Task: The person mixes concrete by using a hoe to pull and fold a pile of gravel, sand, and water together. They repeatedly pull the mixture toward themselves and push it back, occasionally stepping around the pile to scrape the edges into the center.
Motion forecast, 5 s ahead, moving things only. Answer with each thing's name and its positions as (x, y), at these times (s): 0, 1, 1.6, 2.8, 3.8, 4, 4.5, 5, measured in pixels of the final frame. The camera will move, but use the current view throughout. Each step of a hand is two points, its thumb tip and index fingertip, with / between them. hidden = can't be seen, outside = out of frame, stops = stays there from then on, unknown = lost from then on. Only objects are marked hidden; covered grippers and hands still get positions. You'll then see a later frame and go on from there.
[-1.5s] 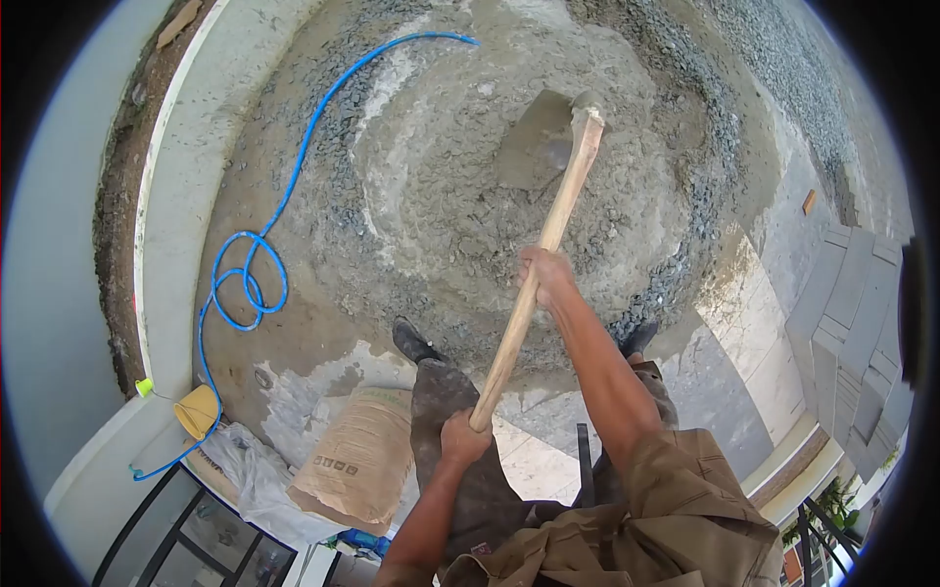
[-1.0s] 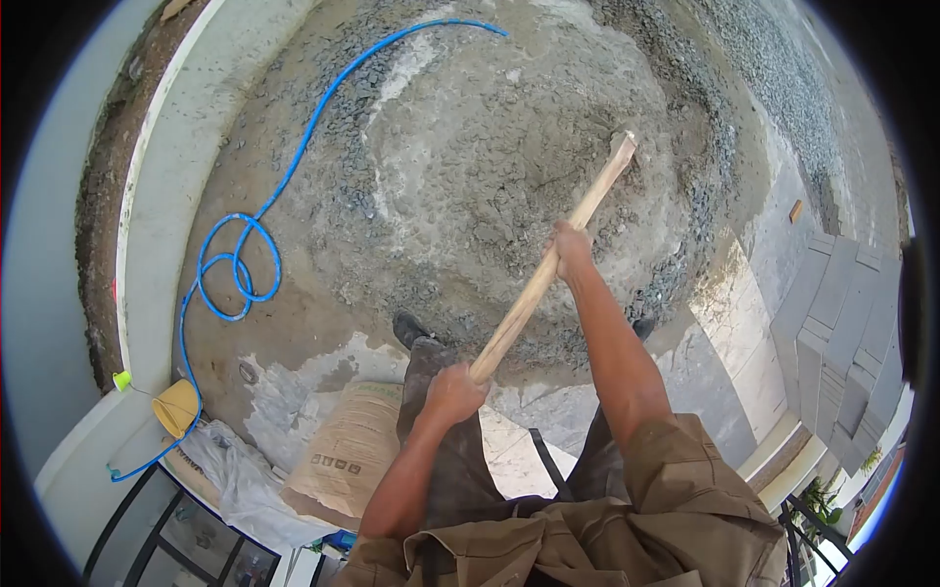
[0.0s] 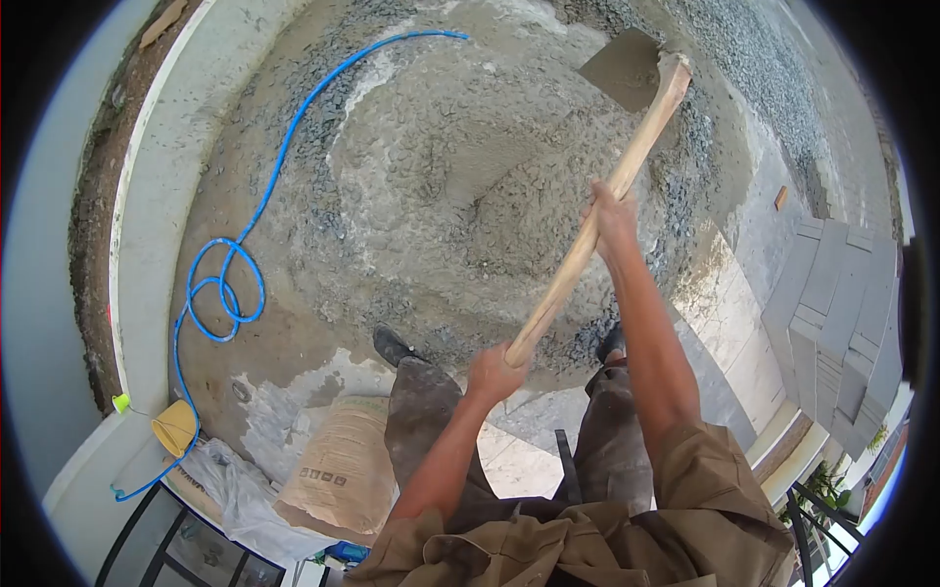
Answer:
wooden-handled hoe: (617, 188) (662, 203) (510, 341) (505, 250) (634, 214) (636, 111) (561, 271) (616, 171)
left hand: (526, 357)/(513, 355) (587, 327)/(570, 319) (393, 487)/(384, 484) (527, 441)/(515, 441) (610, 413)/(599, 409) (595, 254)/(574, 254) (549, 451)/(539, 448) (590, 280)/(568, 273)
right hand: (590, 182)/(599, 186) (653, 177)/(655, 183) (474, 358)/(480, 359) (484, 303)/(492, 297) (605, 307)/(615, 292) (614, 112)/(631, 113) (545, 353)/(553, 349) (592, 178)/(633, 162)

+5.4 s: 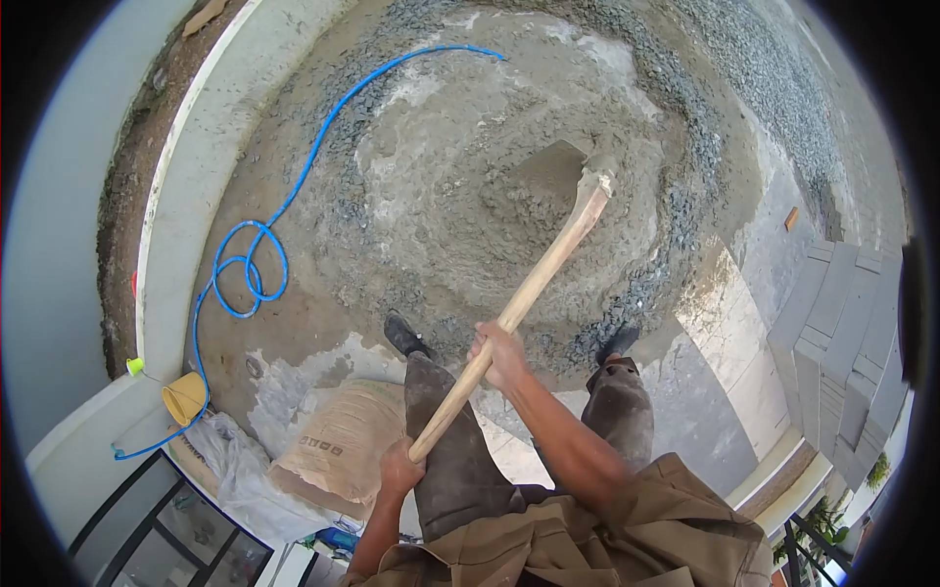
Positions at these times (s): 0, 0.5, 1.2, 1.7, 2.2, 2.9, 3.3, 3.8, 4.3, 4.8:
wooden-handled hoe: (521, 304) (502, 254) (523, 245) (539, 211) hidden hidden hidden (544, 217) stops
left hand: (425, 454)/(416, 453) (476, 392)/(463, 393) (440, 394)/(436, 365) (233, 490)/(236, 487) (282, 502)/(284, 499) (201, 493)/(203, 491) (160, 481)/(162, 479) (133, 461)/(138, 456) (124, 452)/(125, 445) (127, 453)/(127, 449)
right hand: (482, 322)/(489, 329) (484, 242)/(488, 245) (498, 282)/(508, 281) (492, 290)/(507, 262) (184, 293)/(188, 291) (147, 379)/(151, 378) (126, 374)/(128, 374) (134, 413)/(137, 409) (162, 472)/(168, 471) (147, 451)/(152, 448)

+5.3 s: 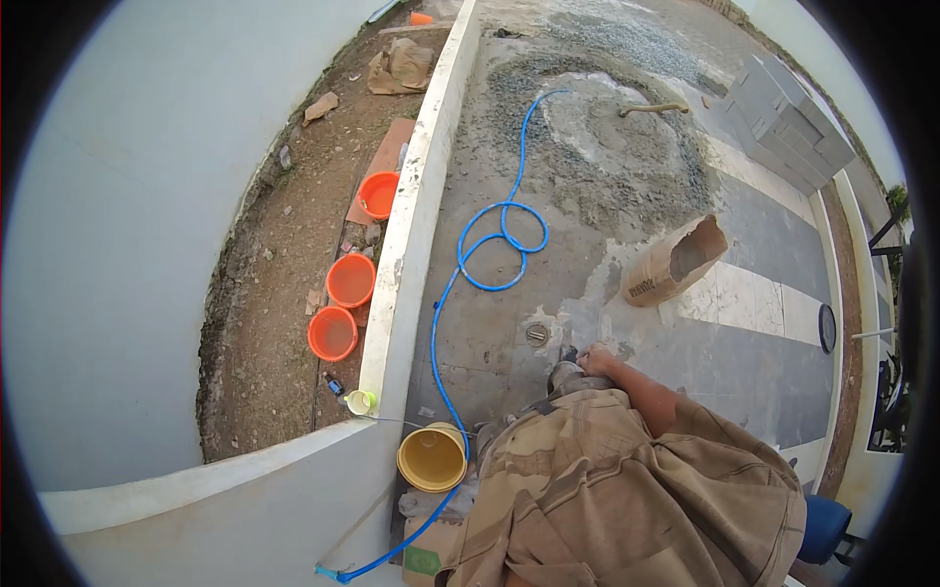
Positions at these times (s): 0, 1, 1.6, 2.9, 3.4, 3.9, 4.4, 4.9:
left hand: (433, 523)/(434, 525) (512, 255)/(512, 263) (577, 152)/(575, 160) (634, 288)/(636, 287) (567, 429)/(566, 426) (446, 557)/(449, 553) (346, 575)/(325, 577) (344, 584)/(336, 576)
right hand: (579, 367)/(579, 360) (689, 281)/(686, 285) (725, 262)/(727, 262) (655, 123)/(652, 126) (582, 203)/(581, 205) (460, 250)/(458, 252) (597, 342)/(598, 342) (564, 343)/(565, 339)

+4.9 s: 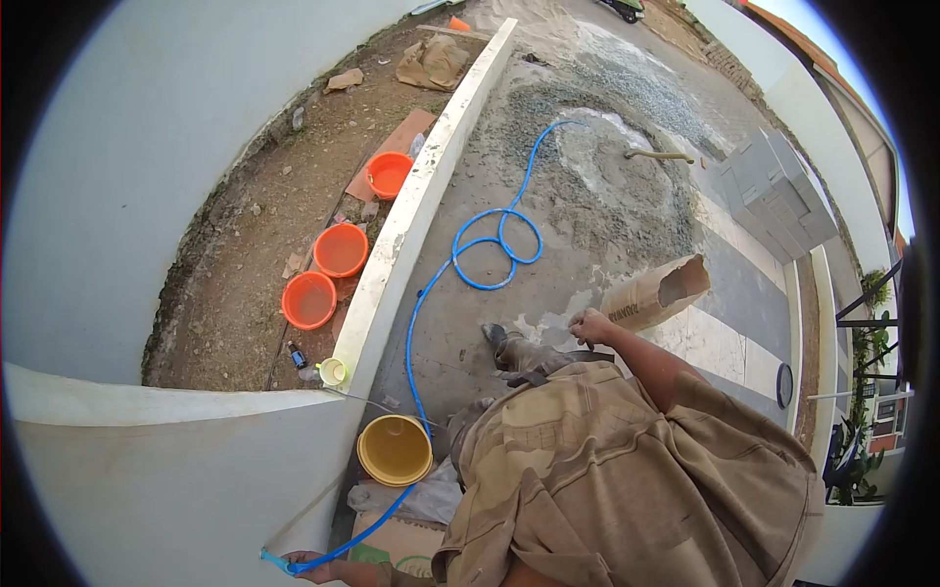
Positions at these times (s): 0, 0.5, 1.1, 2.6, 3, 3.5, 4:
blue water hose: (495, 245) (495, 245) (495, 245) (495, 245) (488, 240) (490, 235) (492, 267)
left hand: (292, 576)/(282, 566) (376, 529)/(376, 529) (470, 325)/(467, 331) (557, 171)/(554, 175) (533, 153)/(529, 154) (533, 156)/(529, 159) (609, 214)/(598, 221)
right hand: (571, 333)/(571, 331) (568, 348)/(568, 346) (656, 285)/(652, 286) (682, 157)/(684, 154) (691, 168)/(692, 165) (682, 158)/(684, 156) (681, 163)/(684, 161)

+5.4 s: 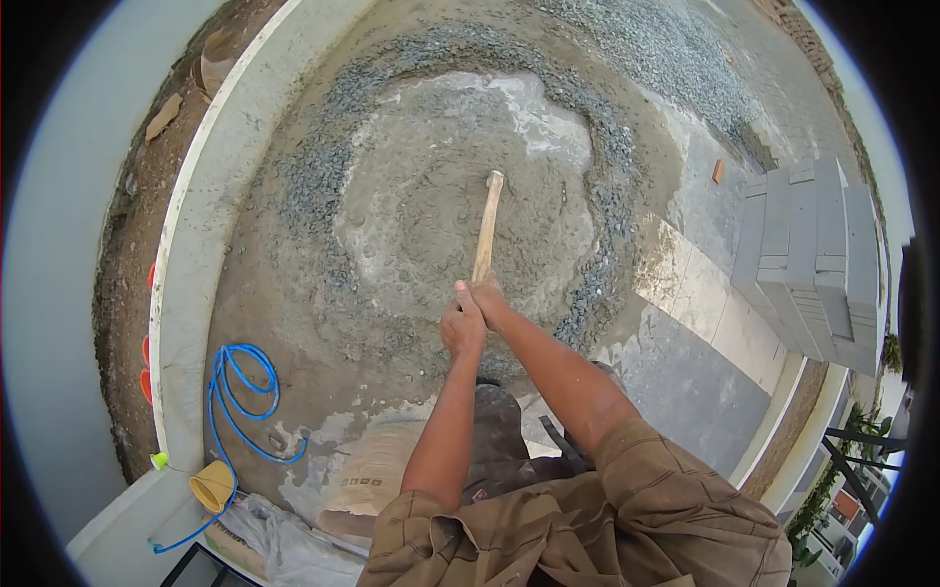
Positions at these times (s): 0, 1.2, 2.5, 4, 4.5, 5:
wooden-handled hoe: (486, 239) (466, 97) (465, 114) (459, 151) (507, 258) (527, 182)
left hand: (461, 283)/(467, 302) (509, 231)/(498, 233) (478, 196)/(469, 202) (481, 207)/(477, 209) (551, 368)/(544, 371) (589, 315)/(581, 322)
right hand: (462, 282)/(479, 273) (456, 135)/(476, 100) (455, 146)/(476, 118) (453, 162)/(467, 140) (507, 296)/(510, 297) (528, 218)/(532, 212)

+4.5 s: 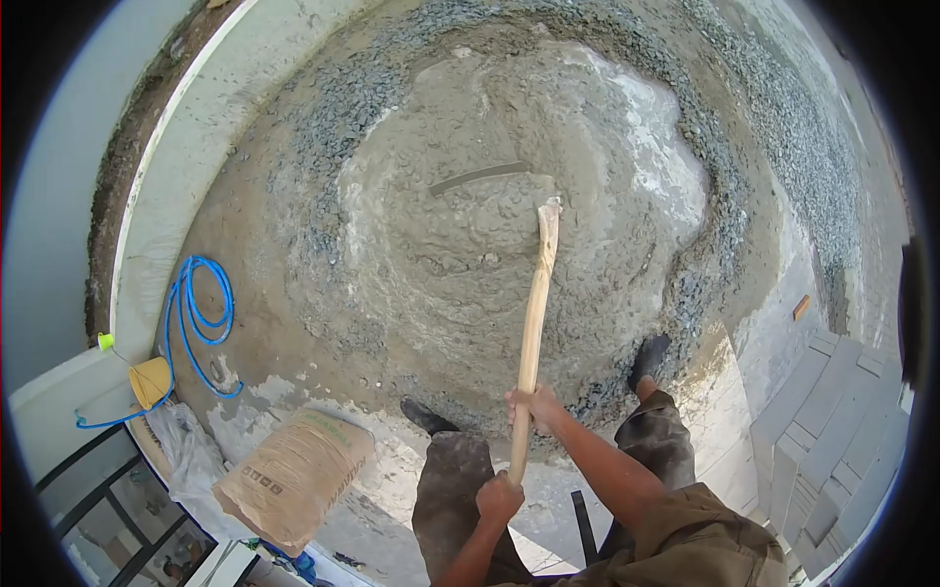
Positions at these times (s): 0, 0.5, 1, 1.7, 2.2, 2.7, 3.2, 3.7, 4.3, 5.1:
wooden-handled hoe: (535, 323) (617, 239) (532, 125) (534, 331) (468, 100) (439, 247) (555, 340) (660, 122) (570, 269) (727, 183)
left hand: (515, 486)/(506, 483) (596, 454)/(581, 453) (567, 228)/(558, 246) (540, 508)/(524, 505) (498, 206)/(477, 212) (479, 376)/(469, 377) (573, 522)/(561, 518) (663, 219)/(645, 228) (525, 419)/(504, 409) (694, 297)/(674, 295)
right hand: (508, 380)/(512, 380) (594, 317)/(604, 304) (521, 137)/(546, 96) (514, 391)/(526, 385) (448, 109)/(492, 69) (417, 209)/(441, 182) (541, 409)/(553, 399) (642, 137)/(671, 109) (555, 242)/(570, 243) (710, 182)/(742, 170)

